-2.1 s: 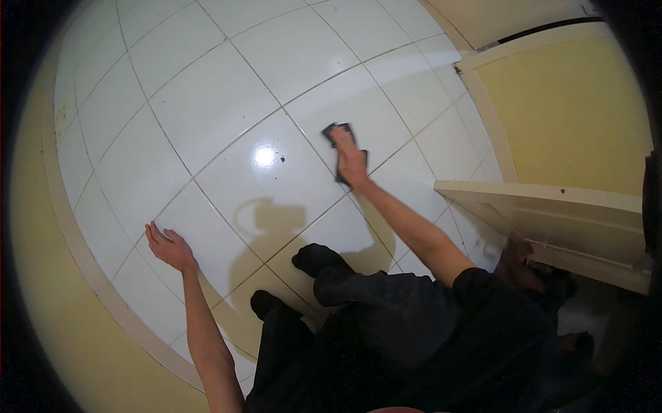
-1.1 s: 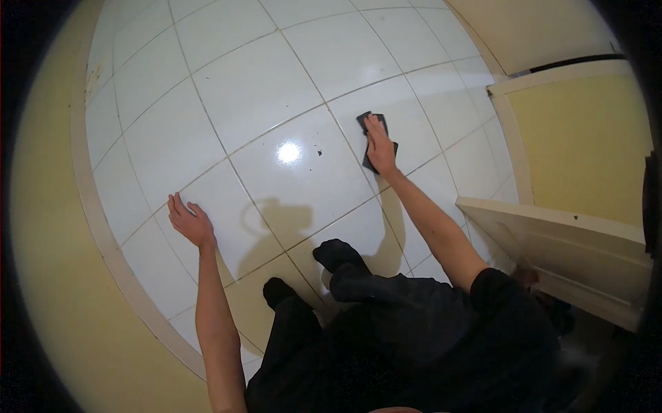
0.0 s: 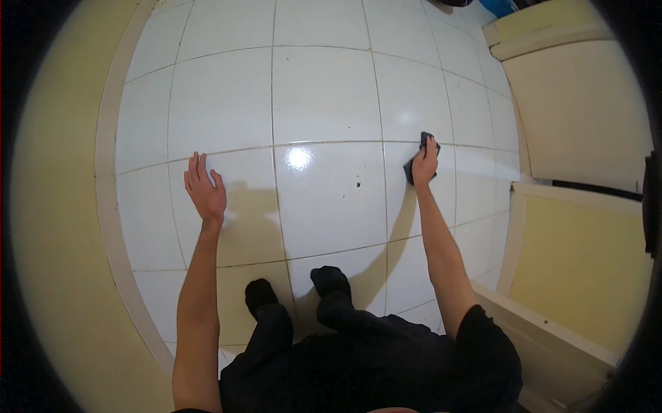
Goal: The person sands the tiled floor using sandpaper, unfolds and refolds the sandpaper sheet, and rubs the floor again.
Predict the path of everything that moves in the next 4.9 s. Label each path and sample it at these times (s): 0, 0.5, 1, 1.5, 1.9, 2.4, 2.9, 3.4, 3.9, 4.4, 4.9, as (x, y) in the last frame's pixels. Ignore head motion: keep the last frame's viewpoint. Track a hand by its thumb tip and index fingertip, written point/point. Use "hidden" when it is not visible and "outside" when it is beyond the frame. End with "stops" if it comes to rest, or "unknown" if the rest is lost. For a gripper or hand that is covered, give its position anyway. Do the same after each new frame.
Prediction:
dark gray sandpaper sheet: (421, 159) (314, 119) (375, 235) (418, 211) (336, 187) (399, 255) (359, 183) (404, 257) (362, 209) (403, 228) (419, 164)
right hand: (424, 148)/(428, 137) (312, 116)/(295, 102) (381, 233)/(368, 211) (416, 205)/(421, 189) (330, 187)/(321, 169) (405, 258)/(408, 235) (351, 179)/(353, 158) (409, 258)/(415, 237) (352, 210)/(358, 189) (411, 228)/(417, 206) (420, 157)/(430, 143)

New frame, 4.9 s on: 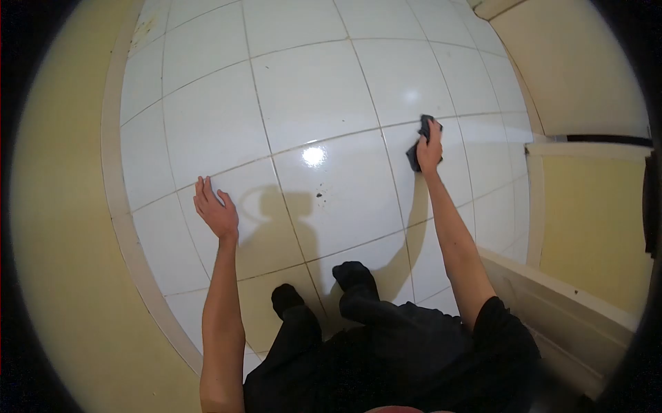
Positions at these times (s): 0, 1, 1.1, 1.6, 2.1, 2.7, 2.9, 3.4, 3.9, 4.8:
dark gray sandpaper sheet: (423, 144) (426, 227) (427, 222) (337, 169) (419, 219) (345, 177) (341, 200) (455, 209) (354, 189) (417, 226)
right hand: (423, 136)/(430, 120) (429, 224)/(434, 204) (429, 219)/(437, 201) (330, 171)/(319, 152) (424, 218)/(425, 196) (340, 175)/(330, 154) (343, 195)/(331, 174) (459, 205)/(468, 192) (349, 183)/(339, 166) (413, 228)/(412, 210)

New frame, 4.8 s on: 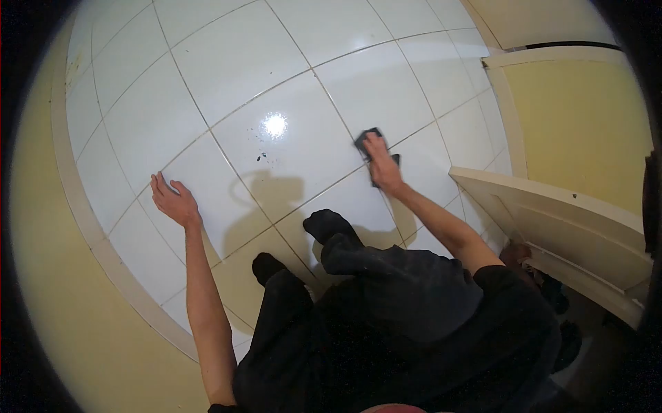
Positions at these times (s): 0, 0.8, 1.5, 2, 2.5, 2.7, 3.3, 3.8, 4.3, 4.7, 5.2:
dark gray sandpaper sheet: (379, 157) (358, 149) (258, 148) (368, 136) (276, 88) (253, 147) (376, 140) (241, 154) (384, 158) (256, 161) (287, 117)
right hand: (375, 160)/(367, 142) (367, 141)/(357, 119) (253, 150)/(230, 148) (373, 128)/(365, 106) (271, 85)/(253, 72) (251, 147)/(227, 146) (379, 135)/(377, 112) (237, 146)/(220, 133) (392, 152)/(390, 132) (259, 148)/(243, 132) (293, 93)/(272, 102)

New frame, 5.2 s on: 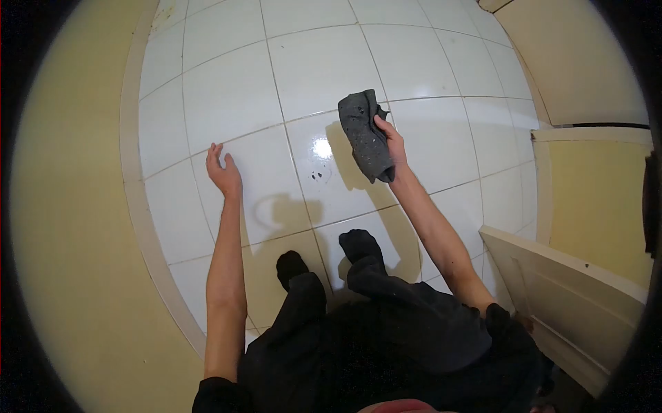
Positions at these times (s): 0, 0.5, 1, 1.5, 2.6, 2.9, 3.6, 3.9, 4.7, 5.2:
dark gray sandpaper sheet: (365, 135) (365, 139) (362, 109) (333, 95) (275, 125) (277, 132) (277, 114) (287, 110) (326, 160) (309, 159)
left hand: (225, 152)/(216, 142) (352, 126)/(350, 103) (297, 83)/(294, 75) (265, 90)/(263, 80) (240, 181)/(240, 175) (248, 180)/(246, 175) (261, 107)/(255, 94) (268, 108)/(265, 101) (324, 146)/(325, 142) (302, 133)/(302, 126)
right hand: (377, 116)/(356, 117) (395, 107)/(360, 101) (442, 73)/(408, 73) (403, 64)/(389, 76) (360, 146)/(337, 139) (343, 139)/(329, 134) (306, 111)/(304, 102) (303, 134)/(300, 126) (345, 119)/(326, 133) (324, 146)/(303, 145)

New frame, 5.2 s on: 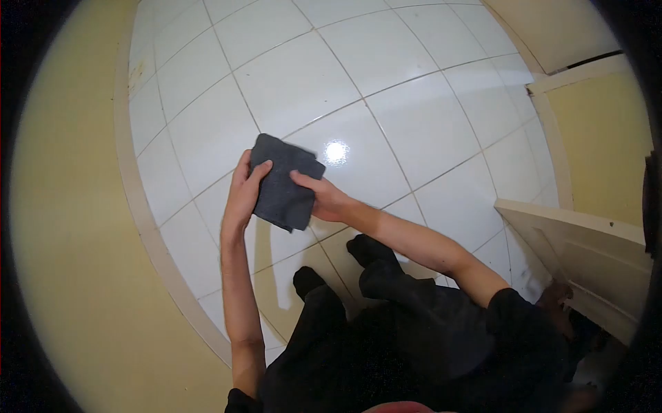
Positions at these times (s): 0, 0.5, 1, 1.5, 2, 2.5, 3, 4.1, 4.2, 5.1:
dark gray sandpaper sheet: (284, 183) (338, 173) (439, 122) (281, 83) (329, 161) (488, 153) (303, 150) (311, 152) (322, 150) (375, 151)
left hand: (268, 161)/(269, 154) (310, 188)/(311, 163) (230, 187)/(225, 179) (229, 188)/(225, 179) (229, 186)/(225, 180) stops
right hand: (294, 167)/(279, 169) (332, 161)/(328, 165) (434, 117)/(443, 114) (288, 92)/(283, 80) (336, 171)/(326, 155) (485, 149)/(496, 148) (314, 156)/(304, 144) (311, 155)/(305, 141) (322, 152)/(319, 137) (373, 169)/(368, 160)

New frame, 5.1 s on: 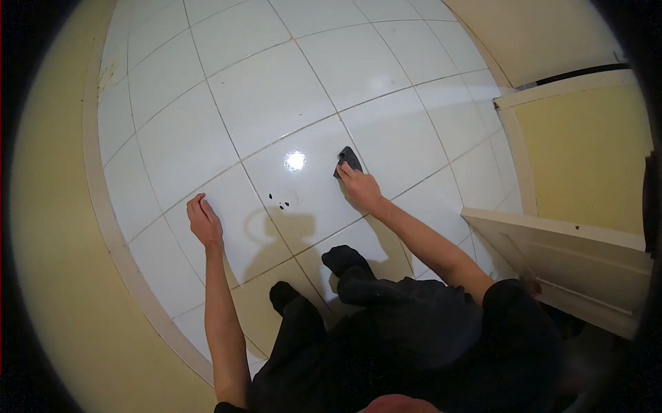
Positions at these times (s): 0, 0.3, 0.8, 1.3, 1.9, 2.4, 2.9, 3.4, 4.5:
dark gray sandpaper sheet: (349, 165) (336, 126) (344, 126) (393, 187) (369, 103) (375, 164) (377, 146) (348, 143) (360, 146)
right hand: (347, 183)/(342, 174) (330, 142)/(328, 133) (337, 141)/(334, 127) (398, 191)/(397, 172) (367, 108)/(369, 100) (379, 165)/(378, 151) (374, 151)/(379, 139) (348, 143)/(347, 132) (355, 141)/(357, 131)

